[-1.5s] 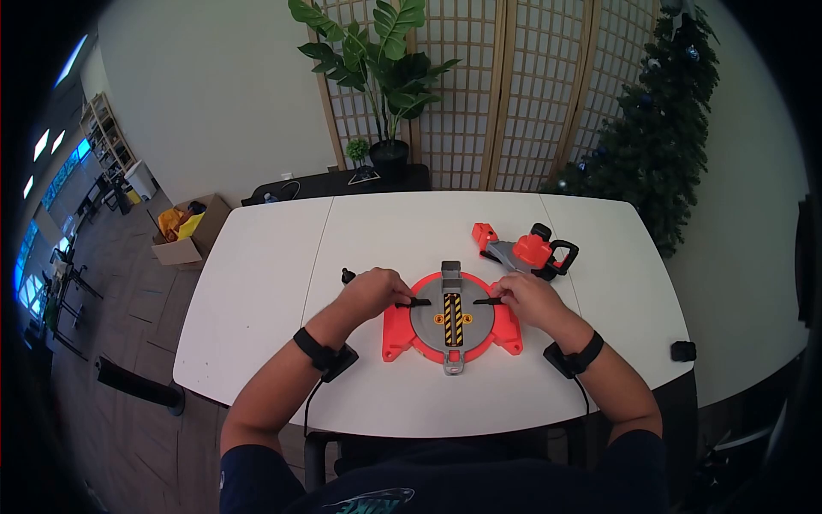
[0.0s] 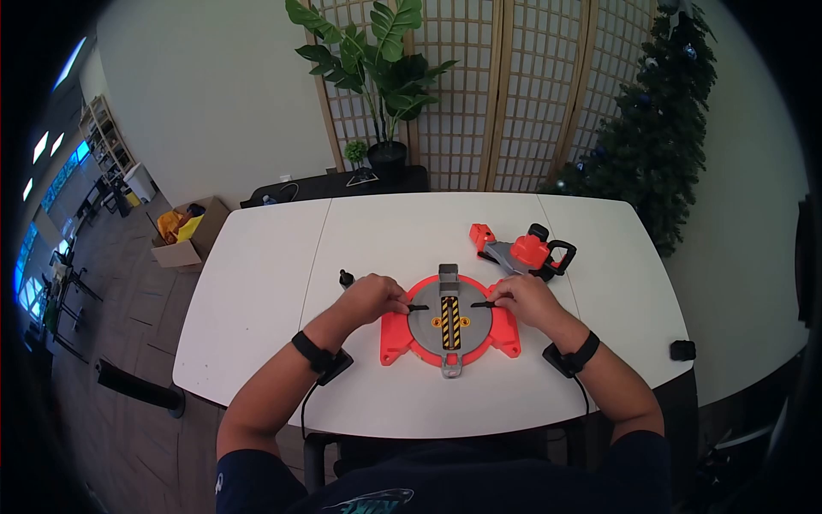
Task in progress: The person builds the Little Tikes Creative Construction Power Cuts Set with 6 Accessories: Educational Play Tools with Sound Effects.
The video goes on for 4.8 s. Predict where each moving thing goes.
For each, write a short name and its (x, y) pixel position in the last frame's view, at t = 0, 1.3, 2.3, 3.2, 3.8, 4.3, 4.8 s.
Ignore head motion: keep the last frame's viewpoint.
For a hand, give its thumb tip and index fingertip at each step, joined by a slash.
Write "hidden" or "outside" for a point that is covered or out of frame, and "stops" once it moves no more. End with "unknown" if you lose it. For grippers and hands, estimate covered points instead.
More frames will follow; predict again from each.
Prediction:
toy miter saw head with black guard and handle: (524, 254) (524, 254) (524, 254) (523, 256) (520, 255) (479, 286) (463, 286)
left hand: (404, 308)/(404, 302) (409, 355)/(411, 290) (405, 351)/(405, 288) (402, 335)/(396, 284) (406, 311)/(398, 271) (419, 288)/(421, 256) (407, 285)/(405, 263)
right hand: (497, 300)/(493, 295) (495, 336)/(486, 293) (504, 325)/(497, 281) (551, 239)/(558, 253) (562, 217)/(569, 239) (540, 231)/(551, 260) (528, 244)/(518, 263)

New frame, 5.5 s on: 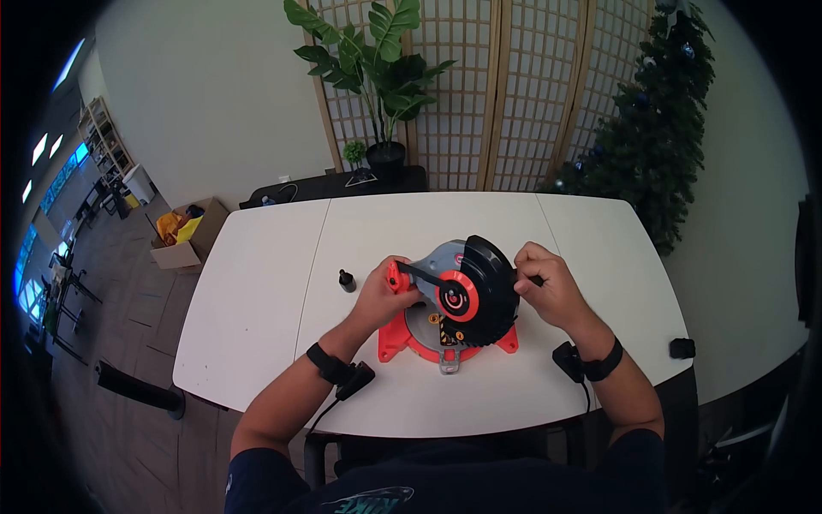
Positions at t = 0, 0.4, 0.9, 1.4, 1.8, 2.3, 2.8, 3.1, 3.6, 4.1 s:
toy miter saw head with black guard and handle: (462, 288) (478, 268) (462, 268) (460, 263) (470, 252) (468, 241) (456, 255) stops
left hand: (421, 288)/(416, 267) (432, 292)/(418, 274) (426, 276)/(408, 277) (429, 276)/(412, 262) (432, 280)/(421, 256) (445, 266)/(436, 240) (443, 274)/(435, 252) (444, 278)/(434, 252) (441, 278)/(423, 244) (438, 279)/(437, 244)
right hand: (513, 274)/(525, 286) (544, 223)/(534, 266) (518, 255)/(522, 275) (501, 257)/(516, 256) (514, 236)/(519, 238) (499, 222)/(506, 220) (475, 247)/(497, 238) stops

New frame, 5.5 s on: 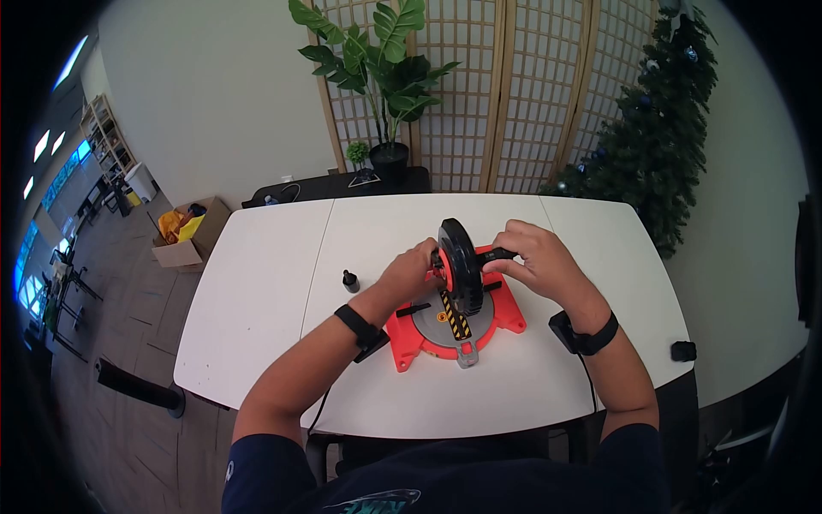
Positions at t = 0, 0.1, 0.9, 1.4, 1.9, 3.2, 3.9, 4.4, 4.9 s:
toy miter saw head with black guard and handle: (460, 265) (460, 266) (462, 272) (463, 286) (464, 292) (464, 275) stops
left hand: (442, 278)/(436, 252) (441, 278)/(436, 252) (440, 278)/(436, 253) (436, 283)/(438, 253) (427, 278)/(443, 244) (428, 355)/(414, 286) (424, 352)/(415, 285) (424, 352)/(414, 285) (411, 356)/(406, 289)

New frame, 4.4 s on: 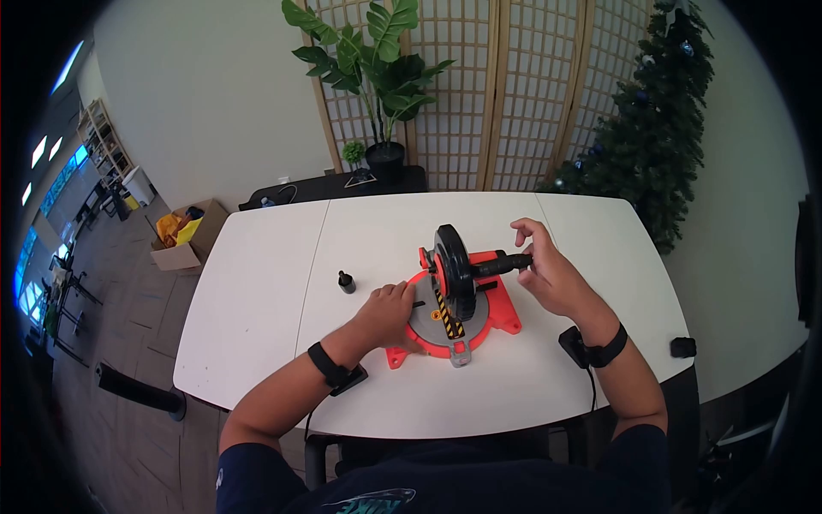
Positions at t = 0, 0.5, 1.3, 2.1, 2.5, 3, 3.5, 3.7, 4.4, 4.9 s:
black screw knob: (345, 283) (345, 283) (345, 283) (344, 283) (343, 283) (376, 293) (439, 350) (452, 347) (460, 370) (465, 370)
left hand: (420, 351)/(409, 284) (407, 356)/(401, 289) (398, 340)/(402, 280) (383, 301)/(375, 270) (349, 292)/(348, 278) (384, 297)/(380, 285) (436, 364)/(436, 340) (432, 360)/(430, 319) (405, 336)/(404, 273) (408, 338)/(396, 279)
right hand: (510, 271)/(516, 227) (501, 327)/(491, 274) (491, 325)/(481, 275) (493, 323)/(494, 273) (507, 324)/(506, 271) (492, 345)/(494, 331) (450, 361)/(446, 337) (453, 359)/(445, 332) (461, 370)/(458, 362) (464, 367)/(464, 359)

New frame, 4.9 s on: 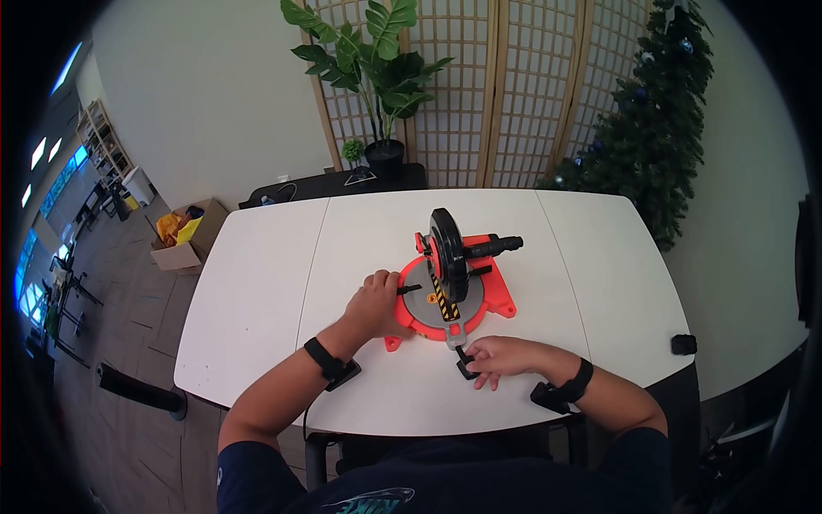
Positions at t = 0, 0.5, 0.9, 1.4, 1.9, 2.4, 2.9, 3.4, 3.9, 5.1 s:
toy miter saw head with black guard and handle: (450, 253) (448, 253) (448, 251) (442, 239) (437, 230) stops
black screw knob: (466, 366) (468, 361) (468, 357) (467, 352) (469, 347) (469, 348) (469, 346) stops
right hand: (465, 363)/(465, 355) (464, 356)/(466, 359) (463, 363)/(464, 358) (464, 358)/(460, 354) (467, 349)/(462, 345) (466, 348)/(462, 344) (462, 340)/(464, 338) (464, 335)/(464, 330) stops

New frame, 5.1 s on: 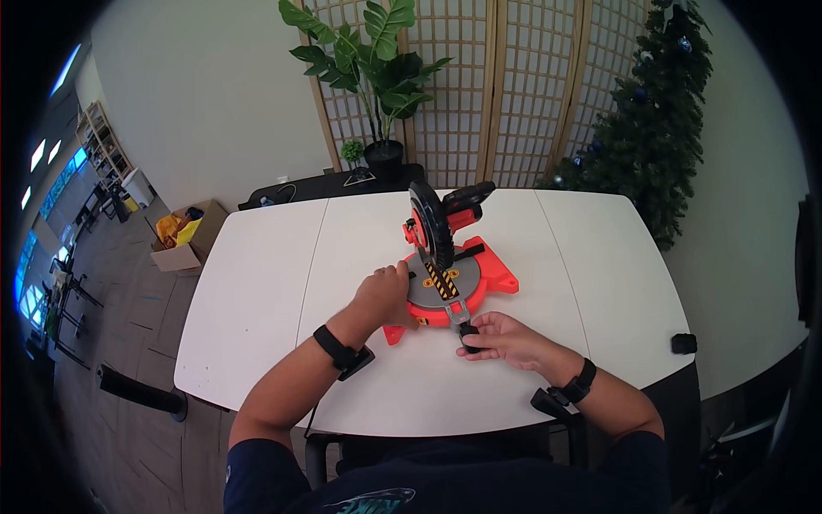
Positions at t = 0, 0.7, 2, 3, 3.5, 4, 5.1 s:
right hand: (467, 333)/(468, 325) (471, 327)/(469, 326) (468, 326)/(465, 328) (469, 330)/(464, 334) stops

